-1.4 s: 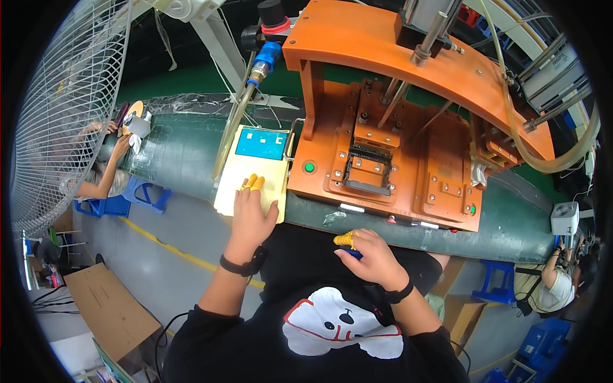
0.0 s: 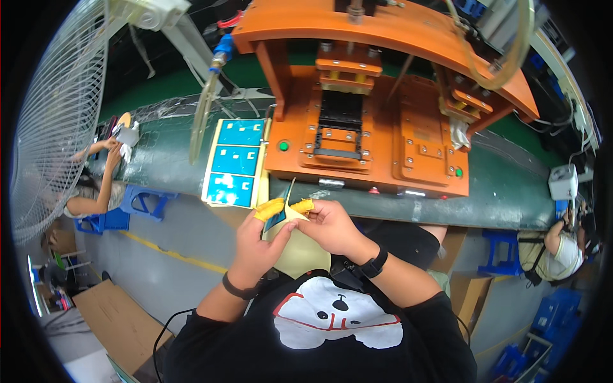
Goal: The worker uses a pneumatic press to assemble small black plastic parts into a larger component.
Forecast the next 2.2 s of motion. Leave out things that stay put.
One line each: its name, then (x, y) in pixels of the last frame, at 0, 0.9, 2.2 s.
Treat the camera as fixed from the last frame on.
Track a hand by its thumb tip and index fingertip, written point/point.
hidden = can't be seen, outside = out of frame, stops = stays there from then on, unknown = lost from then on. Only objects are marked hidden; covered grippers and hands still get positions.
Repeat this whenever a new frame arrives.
yellow backing sheet: (299, 249) (401, 303) (434, 309)
blue adhesive film piece: (279, 213) (340, 222) (317, 147)
black plastic frame assembly: (340, 124) (340, 124) (482, 218)
left hand: (289, 224)/(281, 206) (308, 204)/(316, 188) (301, 124)/(305, 116)
right hand: (293, 221)/(287, 214) (412, 328)/(408, 329) (524, 240)/(514, 228)

